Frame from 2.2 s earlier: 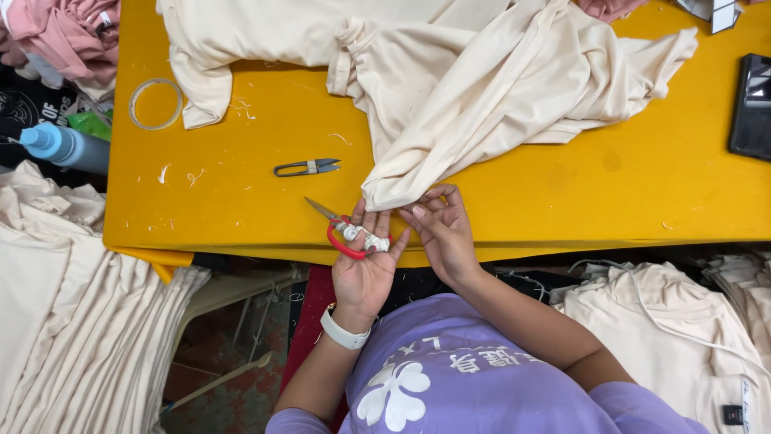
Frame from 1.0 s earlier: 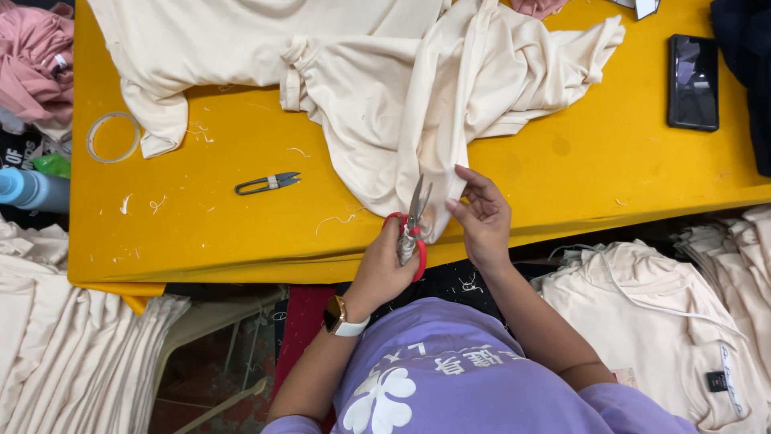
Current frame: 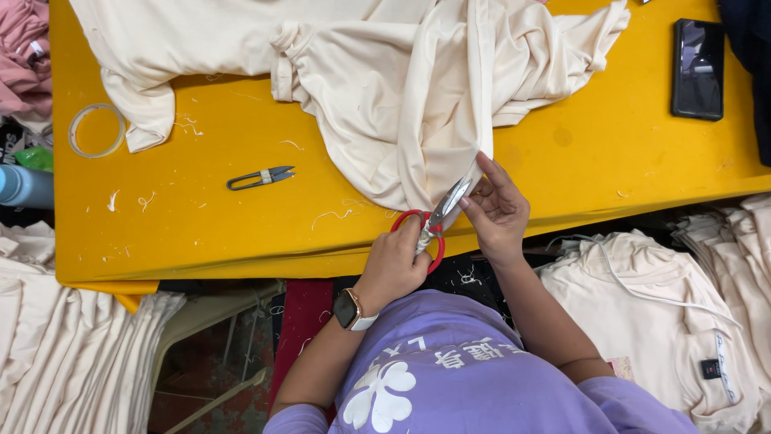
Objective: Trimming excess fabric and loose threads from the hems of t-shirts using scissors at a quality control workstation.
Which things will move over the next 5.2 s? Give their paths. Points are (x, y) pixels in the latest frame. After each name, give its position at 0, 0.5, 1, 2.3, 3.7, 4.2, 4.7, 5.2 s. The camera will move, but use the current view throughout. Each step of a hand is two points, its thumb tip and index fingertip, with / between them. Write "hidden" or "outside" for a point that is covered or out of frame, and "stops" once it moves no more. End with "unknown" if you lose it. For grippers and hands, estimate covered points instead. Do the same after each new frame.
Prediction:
red-handled scissors: (434, 222) (440, 217) (442, 215) (416, 211) (401, 244) (390, 257) (377, 245) (424, 223)
left hand: (421, 252)/(424, 231) (431, 250)/(429, 225) (433, 249)/(431, 224) (426, 237)/(417, 216) (421, 269)/(413, 251) (404, 284)/(399, 268) (389, 268)/(376, 246) (416, 253)/(416, 227)
right hand: (460, 200)/(484, 158) (463, 195)/(484, 158) (466, 196)/(486, 159) (451, 206)/(475, 154) (464, 187)/(477, 144) (451, 177)/(465, 132) (448, 190)/(463, 141) (458, 196)/(486, 145)

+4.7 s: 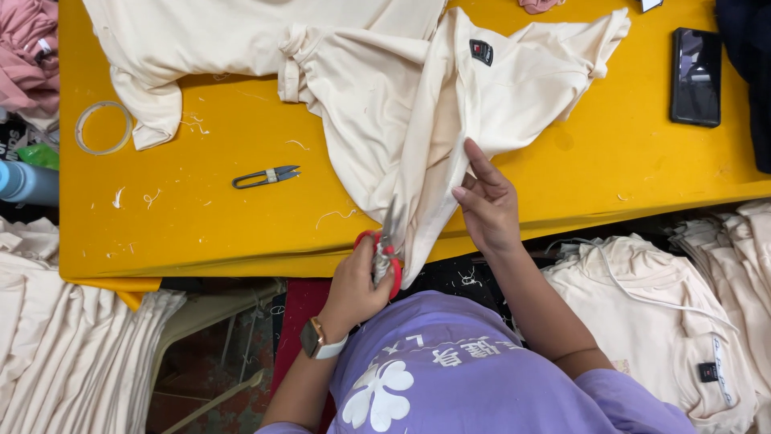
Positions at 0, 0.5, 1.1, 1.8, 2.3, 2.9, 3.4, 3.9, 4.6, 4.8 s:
red-handled scissors: (384, 247) (431, 226) (438, 224) (445, 219) (449, 218) (452, 218) (452, 218) (450, 219) (457, 213) (453, 218)
left hand: (396, 271)/(383, 249) (423, 256)/(423, 230) (429, 255)/(429, 226) (438, 252)/(436, 225) stops
right hand: (455, 194)/(470, 147) (466, 200)/(494, 150) (467, 197)/(495, 151) (469, 199)/(495, 154) (473, 200)/(499, 154) (473, 201)/(497, 156) (475, 199)/(500, 155) (476, 197)/(500, 155) (481, 197)/(508, 155) (485, 193)/(506, 158)

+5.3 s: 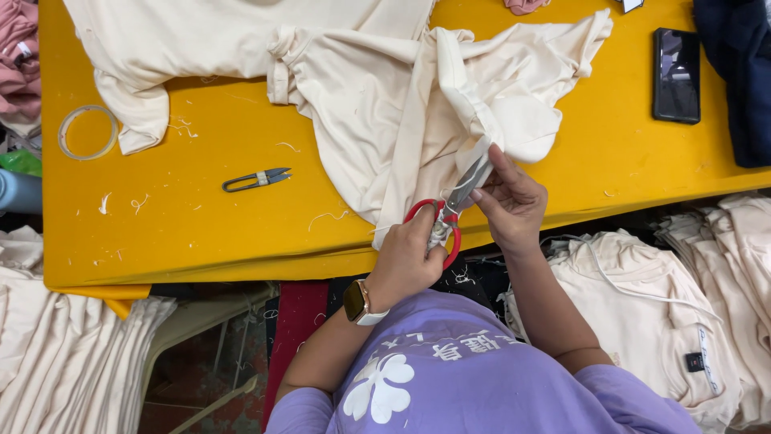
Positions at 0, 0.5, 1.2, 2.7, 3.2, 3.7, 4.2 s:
red-handled scissors: (448, 210) (450, 209) (450, 208) (451, 207) (448, 208) (448, 199) (195, 167)
cream FUBU t-shirt: (424, 108) (425, 108) (425, 110) (424, 110) (425, 109) (424, 107) (469, 135)
left hand: (435, 249)/(436, 224) (436, 248)/(437, 223) (436, 247)/(436, 223) (441, 243)/(442, 226) (440, 242)/(439, 226) (437, 231)/(438, 207) (196, 187)/(188, 172)
right hand: (468, 194)/(494, 150) (471, 195)/(496, 152) (471, 193)/(498, 145) (471, 192)/(497, 150) (468, 194)/(495, 151) (464, 197)/(491, 150) (670, 132)/(694, 126)

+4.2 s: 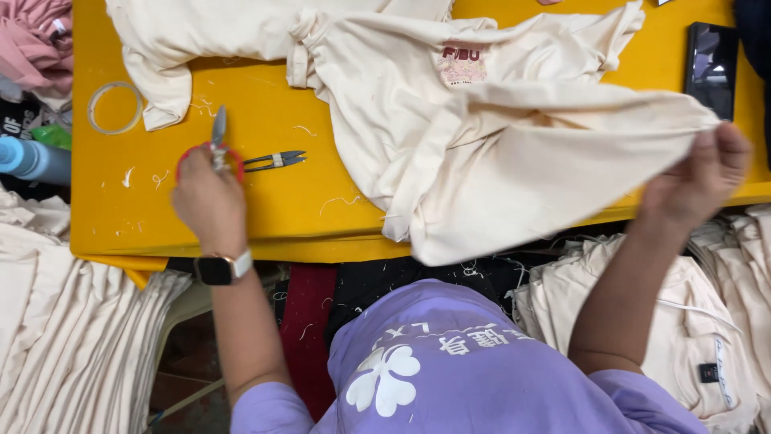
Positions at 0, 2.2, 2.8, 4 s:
cream FUBU t-shirt: (488, 130) outside (463, 49) (454, 45)
left hand: (217, 169)/(209, 154) (7, 88)/(37, 23) (300, 245)/(302, 232) outside
right hand: (700, 135)/(727, 130) outside (642, 202)/(642, 193) outside

